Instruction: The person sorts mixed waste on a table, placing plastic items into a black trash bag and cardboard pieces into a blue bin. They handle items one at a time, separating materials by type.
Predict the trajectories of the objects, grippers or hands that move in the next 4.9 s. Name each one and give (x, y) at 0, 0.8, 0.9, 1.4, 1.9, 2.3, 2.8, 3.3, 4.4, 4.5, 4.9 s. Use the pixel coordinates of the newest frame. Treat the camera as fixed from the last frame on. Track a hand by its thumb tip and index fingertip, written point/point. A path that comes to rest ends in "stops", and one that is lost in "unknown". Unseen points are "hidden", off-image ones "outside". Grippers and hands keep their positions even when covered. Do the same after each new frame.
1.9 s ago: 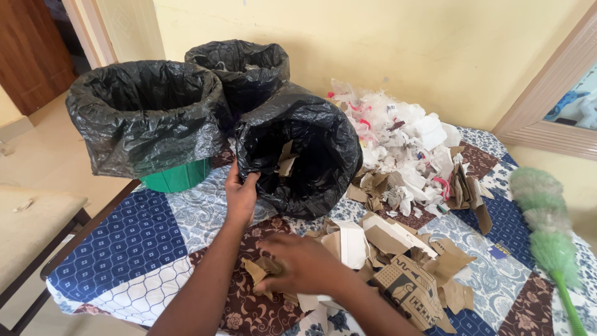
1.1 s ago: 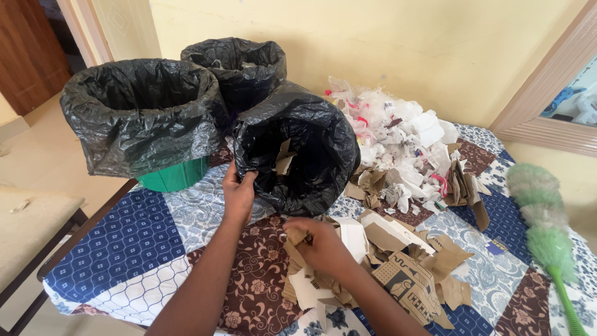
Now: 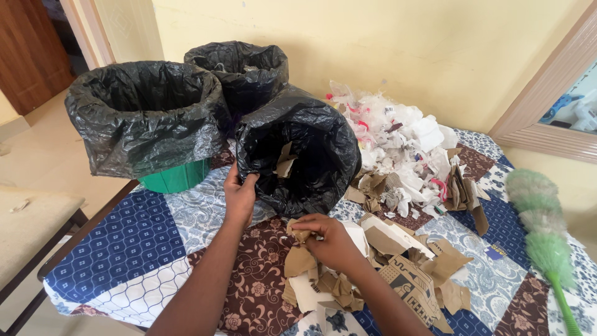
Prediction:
blue bin with black liner: (298, 154) (300, 152) (301, 152) (310, 159) (312, 160) (312, 160) (311, 156) (311, 157) (309, 160) stops
bunch of crumpled brown cardboard scraps: (299, 237) (300, 236) (307, 223) (319, 184) (309, 155) stops
tiny white scrap: hidden hidden hidden hidden hidden hidden hidden (295, 223) (280, 143) (272, 130) (237, 103)
left hand: (257, 175)/(250, 154) (259, 175)/(253, 154) (259, 175)/(258, 157) (263, 177)/(265, 158) (262, 177)/(264, 158) (262, 176)/(265, 161) (263, 177)/(266, 161) (262, 177)/(266, 163) (260, 177)/(264, 163) (260, 178)/(263, 162) (259, 178)/(261, 159)
right hand: (305, 241)/(290, 228) (296, 240)/(292, 228) (301, 224)/(303, 214) (315, 182)/(319, 170) (310, 173)/(325, 147) (309, 181)/(307, 173) (284, 238)/(288, 233) (293, 223)/(294, 224) (283, 142)/(280, 137) (276, 130)/(274, 125) (240, 106)/(242, 103)

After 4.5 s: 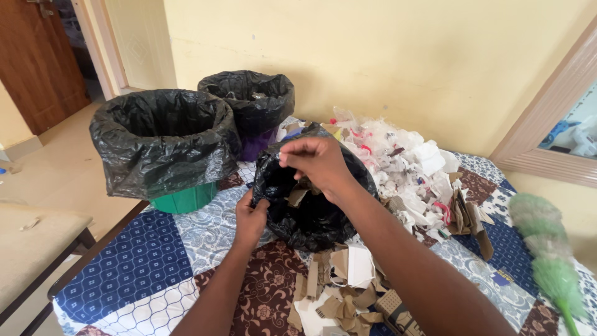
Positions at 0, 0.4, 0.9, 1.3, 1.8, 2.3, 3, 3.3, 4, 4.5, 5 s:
tiny white scrap: (282, 157) (249, 131) (222, 111) hidden hidden hidden hidden hidden hidden hidden hidden
folded white cardboard piece with string: (358, 267) (358, 267) (358, 267) (358, 267) (358, 267) (358, 267) (360, 274) (358, 278) (365, 256) (341, 211) (326, 183)
right hand: (286, 158)/(283, 152) (252, 134)/(253, 131) (225, 113)/(226, 110) (219, 127)/(191, 108) (225, 131)/(215, 125) (339, 241)/(337, 231) (349, 305)/(338, 253) (349, 304)/(342, 259) (350, 281)/(363, 229) (331, 232)/(351, 200) (313, 200)/(337, 176)

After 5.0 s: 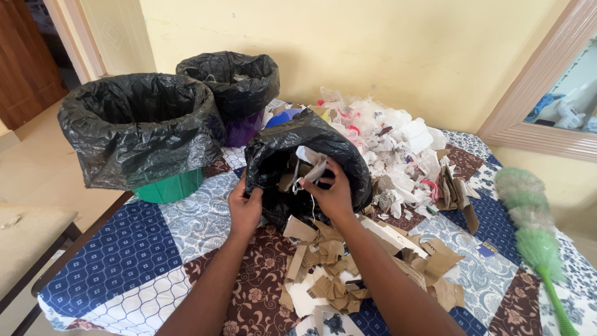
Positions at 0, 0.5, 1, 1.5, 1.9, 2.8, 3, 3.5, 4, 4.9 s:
handful of brown cardboard scraps: (327, 247) (327, 247) (327, 247) (330, 245) (324, 245) (322, 186) (297, 180) (302, 176) stops
small rectangular cardboard piece: (299, 230) (299, 230) (299, 230) (299, 230) (299, 230) (299, 230) (299, 230) (299, 230) (294, 233) (294, 240)
right hand: (301, 183)/(324, 157) (311, 192)/(310, 162) (322, 196)/(318, 189) (323, 262)/(328, 231) (319, 261)/(315, 242) (319, 175)/(310, 177) (321, 162)/(312, 164) (298, 217)/(298, 205) (299, 246)/(291, 224) (299, 253)/(299, 233)

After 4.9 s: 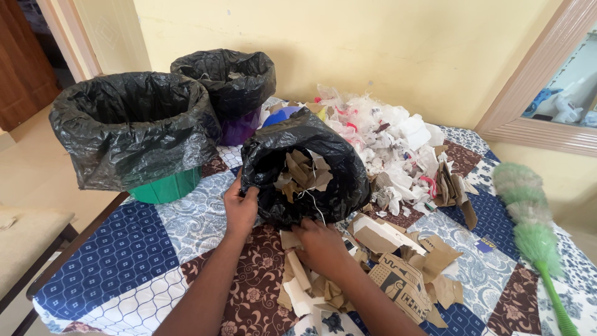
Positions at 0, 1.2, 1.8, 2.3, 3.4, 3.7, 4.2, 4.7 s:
small rectangular cardboard piece: (290, 239) (303, 179) (303, 179) (303, 179) hidden hidden hidden hidden
rounded brown cardboard piece: hidden (328, 233) hidden hidden (326, 229) (329, 230) (338, 239) (347, 248)
left hand: (256, 188)/(249, 164) (254, 189)/(247, 163) (256, 188)/(252, 165) (256, 189)/(248, 163) (254, 185)/(253, 168) (252, 185)/(255, 174) (252, 186)/(256, 179) (257, 189)/(249, 164)
right hand: (296, 252)/(296, 231) (308, 195)/(313, 169) (316, 228)/(325, 227) (306, 230)/(311, 225) (331, 253)/(322, 233) (334, 252)/(330, 240) (342, 233)/(339, 230) (342, 232)/(340, 228)

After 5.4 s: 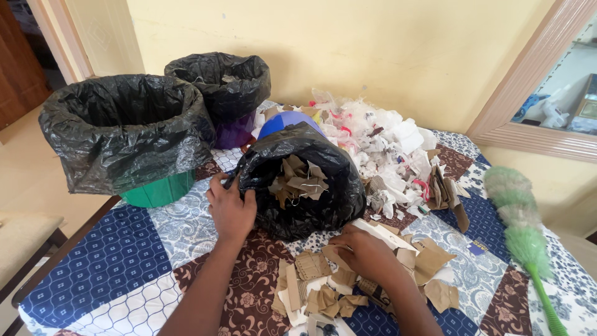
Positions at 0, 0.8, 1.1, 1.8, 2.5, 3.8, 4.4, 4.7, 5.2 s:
rounded brown cardboard piece: (336, 254) (338, 253) (333, 233) (296, 189) (296, 189) (296, 189) (296, 189) (296, 189) hidden
cardboard piece with black print: (378, 290) (378, 290) (378, 290) (391, 285) (400, 282) (374, 274) (340, 243) (324, 214) (304, 187)
left hand: (249, 194)/(240, 176) (264, 193)/(240, 184) (258, 192)/(254, 202) (262, 188)/(255, 208) (262, 189)/(255, 209) (265, 191)/(258, 212) (267, 192)/(260, 211) (265, 194)/(260, 212) (264, 197)/(264, 205)
right hand: (340, 253)/(333, 245) (344, 252)/(336, 235) (338, 230)/(342, 227) (322, 194)/(315, 171) (382, 308)/(391, 254) (377, 294)/(374, 271) (345, 257)/(340, 239) (327, 224)/(329, 211) (318, 190)/(315, 181)

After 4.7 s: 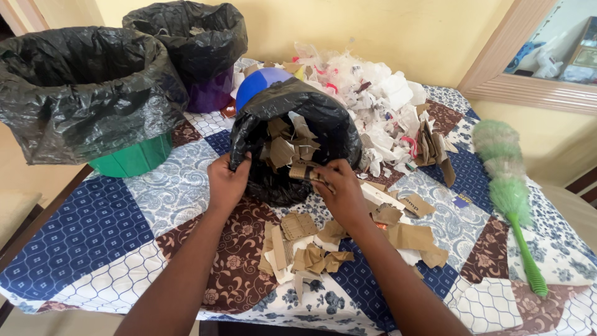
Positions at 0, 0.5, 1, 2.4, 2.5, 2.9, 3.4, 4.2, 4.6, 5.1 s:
cardboard piece with black print: (308, 171) (288, 145) (285, 144) (288, 143) (288, 143) (288, 143) (288, 143) hidden hidden hidden
corrugated cardboard scrap and strip: (298, 227) (298, 227) (298, 227) (275, 232) (276, 230) (290, 210) (304, 197) (285, 148) (284, 158) (276, 161)
right hand: (314, 183)/(316, 170) (303, 149)/(300, 139) (281, 170)/(285, 145) (267, 260)/(283, 237) (271, 248)/(276, 229) (285, 221)/(299, 219) (304, 197)/(306, 191) (276, 178)/(281, 162) (292, 170)/(292, 165) (294, 180)/(293, 177)

